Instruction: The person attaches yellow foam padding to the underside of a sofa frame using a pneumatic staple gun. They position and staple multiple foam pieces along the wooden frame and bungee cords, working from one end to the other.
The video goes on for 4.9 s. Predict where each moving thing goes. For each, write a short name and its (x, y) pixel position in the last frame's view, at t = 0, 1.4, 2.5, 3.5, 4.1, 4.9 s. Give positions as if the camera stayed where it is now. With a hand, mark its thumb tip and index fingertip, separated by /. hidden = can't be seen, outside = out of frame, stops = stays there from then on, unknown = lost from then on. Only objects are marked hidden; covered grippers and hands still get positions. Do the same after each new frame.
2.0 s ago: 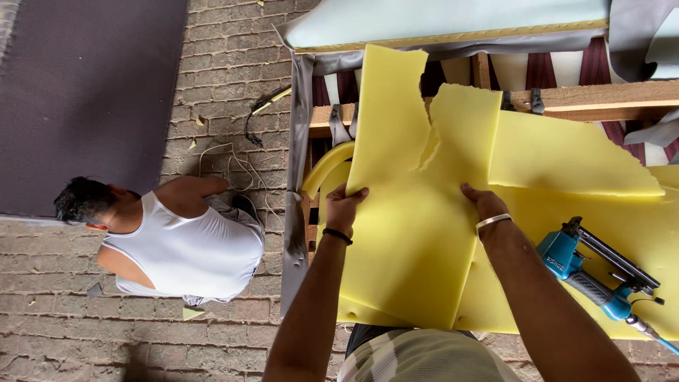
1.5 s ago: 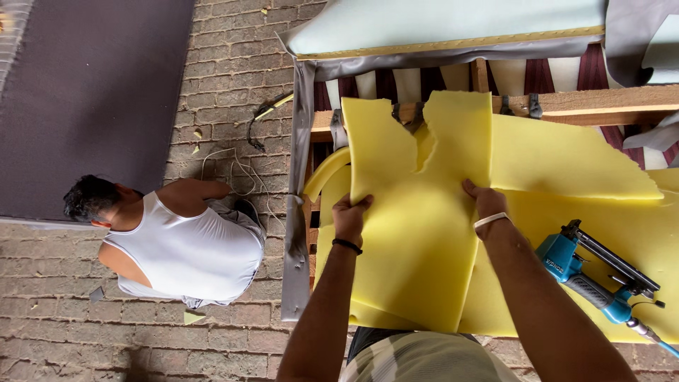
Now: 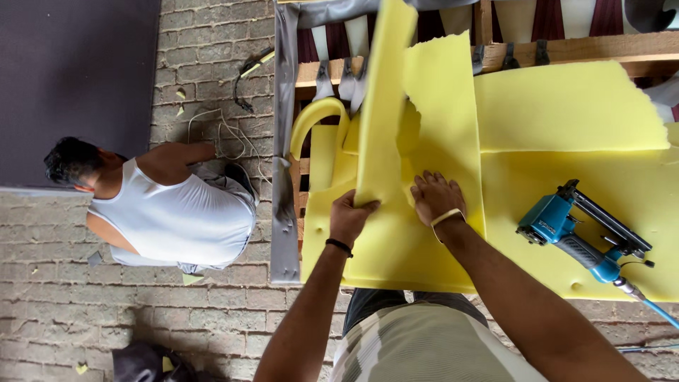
blue pneumatic staple gun: (578, 233) (578, 233) (578, 233) (537, 203) (293, 66) (563, 66)
torn yellow foam strip: (382, 133) (349, 170) (419, 65) (411, 60) (400, 60) (400, 60)
torn yellow foam strip: (446, 149) (620, 90) (558, 126) stops
left hand: (379, 201)/(376, 193) (349, 184)/(333, 167) (367, 84)/(357, 65) (304, 89)/(311, 77) (297, 94)/(298, 85) (446, 87)/(450, 50)
right hand: (416, 190)/(418, 177) (583, 140)/(600, 132) (522, 68)/(534, 58) (533, 206)/(551, 199) (295, 77)/(304, 80) (546, 69)/(551, 76)

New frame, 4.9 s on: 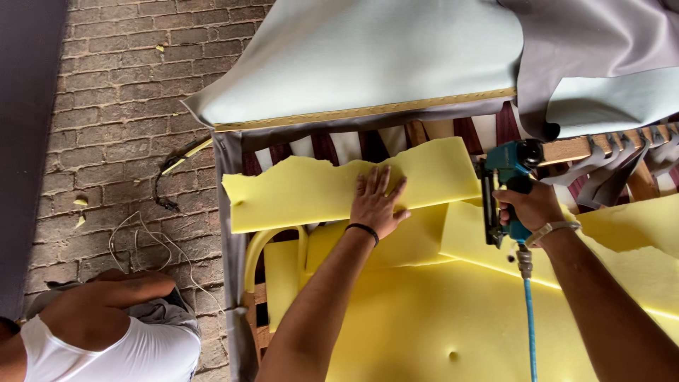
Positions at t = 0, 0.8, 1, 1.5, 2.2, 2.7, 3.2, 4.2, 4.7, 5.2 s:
blue pneumatic staple gun: (509, 191) (396, 204) (365, 206) (323, 209) (591, 334) (652, 337) (630, 337) (607, 319) stops
torn yellow foam strip: (594, 265) (594, 265) (594, 265) (594, 265) outside outside outside (602, 83) (631, 129) (633, 154)
grey vinyl cover with pale backing: (499, 58) (499, 58) (499, 58) (499, 58) (499, 58) (499, 58) (499, 58) (499, 58) (616, 41) (571, 29)
left hand: (410, 211)/(405, 176) (291, 212)/(274, 186) (288, 213)/(271, 189) (268, 237)/(254, 214) (455, 248)/(447, 256) (556, 234)/(539, 233) (569, 175)/(567, 169) (525, 172)/(526, 177) (541, 145)/(530, 154) (551, 191)/(549, 192)
right hand: (495, 192)/(500, 198) (388, 212)/(396, 215) (359, 215)/(368, 219) (315, 219)/(324, 222) (588, 365)/(597, 315) (637, 364)/(636, 320) (627, 357)/(618, 327) outside outside (619, 96)/(603, 86)

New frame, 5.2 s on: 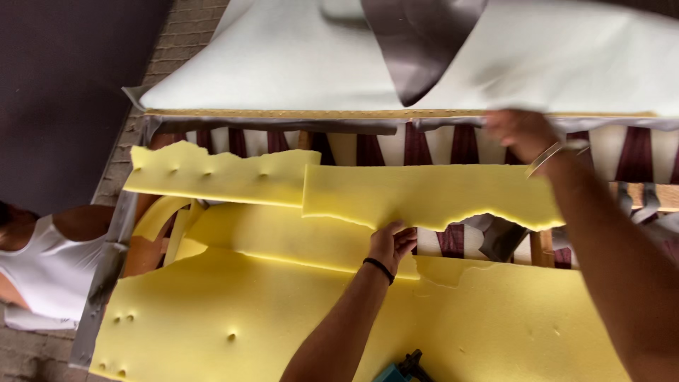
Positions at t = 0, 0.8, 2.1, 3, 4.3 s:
blue pneumatic staple gun: (405, 370) (405, 370) (420, 340) (375, 205) (578, 220)
torn yellow foam strip: (435, 194) (452, 197) (427, 190) stops
grey vinyl cover with pale backing: (424, 53) (410, 71) stops
left hand: (399, 221)/(406, 223) (369, 196)/(360, 176) (335, 221)/(326, 185) (320, 214)/(320, 191) (481, 205)/(479, 176)
right hand: (488, 132)/(480, 119) (407, 164)/(406, 162) (398, 344)/(416, 333) (357, 209)/(366, 217) (564, 220)/(565, 229)

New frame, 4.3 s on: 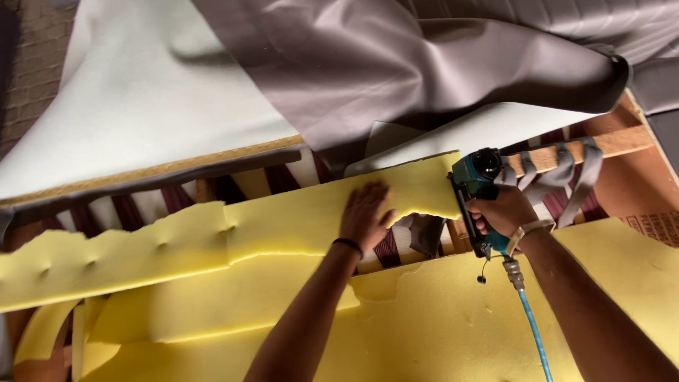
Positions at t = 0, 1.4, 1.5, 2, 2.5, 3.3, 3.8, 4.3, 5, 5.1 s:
blue pneumatic staple gun: (480, 199) (290, 243) (288, 243) (337, 330) (472, 365) outside outside outside outside outside
wide yellow foam piece with ragged end: (223, 302) (223, 302) (223, 302) (219, 363) outside outside stops
rectangular yellow foam piece: hidden hidden hidden outside outside (132, 335) (105, 349) (70, 323) outside outside
left hand: (396, 210)/(388, 183) (207, 341)/(186, 314) (210, 339)/(188, 312) (128, 340)/(128, 336) outside (216, 304)/(205, 284) (195, 320)/(190, 303) (5, 322)/outside outside unknown
right hand: (467, 205)/(470, 213) (289, 242)/(298, 245) (288, 242)/(296, 245) (336, 324)/(350, 327) (439, 359)/(456, 354) outside outside/(331, 380) outside outside outside

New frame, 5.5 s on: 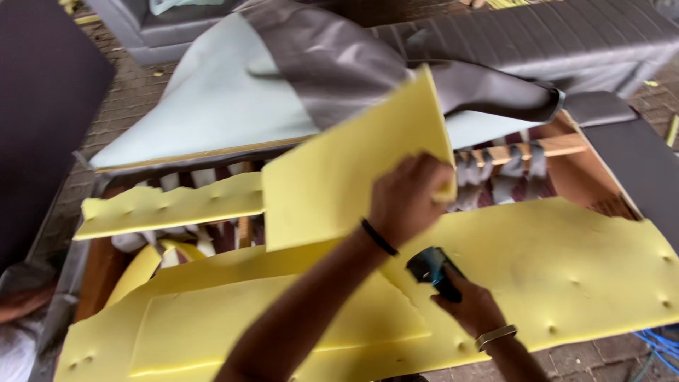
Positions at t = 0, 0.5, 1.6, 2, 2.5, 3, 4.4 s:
blue pneumatic staple gun: (438, 276) (572, 294) (666, 211) (644, 193) (575, 163) (499, 140) (672, 149)
rectangular yellow foam piece: (355, 164) (410, 250) (533, 168) (542, 164) (530, 160) (532, 154) (529, 160)
left hand: (437, 190)/(441, 178) (417, 297)/(425, 260) (556, 194)/(566, 181) (469, 179)/(452, 177) (439, 163)/(431, 166) (451, 174)/(439, 169) (480, 124)/(478, 112)
right hand: (432, 299)/(444, 263) (544, 307)/(556, 294) (645, 234)/(644, 226) (623, 211)/(620, 210) (553, 186)/(552, 183) (479, 160)/(481, 158) (643, 171)/(661, 146)

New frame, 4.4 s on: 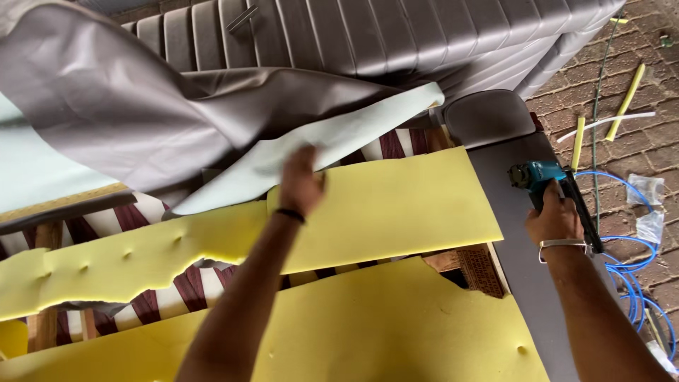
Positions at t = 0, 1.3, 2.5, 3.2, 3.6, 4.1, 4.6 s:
rectangular yellow foam piece: (382, 210) (375, 210) (368, 215) (366, 215) (365, 217) (359, 217) (358, 212)
small yellow foam scrap: hidden hidden hidden hidden (477, 161) (484, 203) (477, 270)
left hand: (318, 165)/(318, 146) (449, 171)/(444, 149) (447, 154)/(436, 148) (457, 171)/(448, 155) (456, 167)/(452, 169) (453, 167)/(447, 167) (423, 175)/(417, 158)
right hand: (527, 213)/(552, 179) (448, 148)/(451, 140) (454, 163)/(460, 157) (456, 166)/(464, 163) (468, 155)/(476, 158) (479, 192)/(489, 188) (479, 245)/(495, 224)

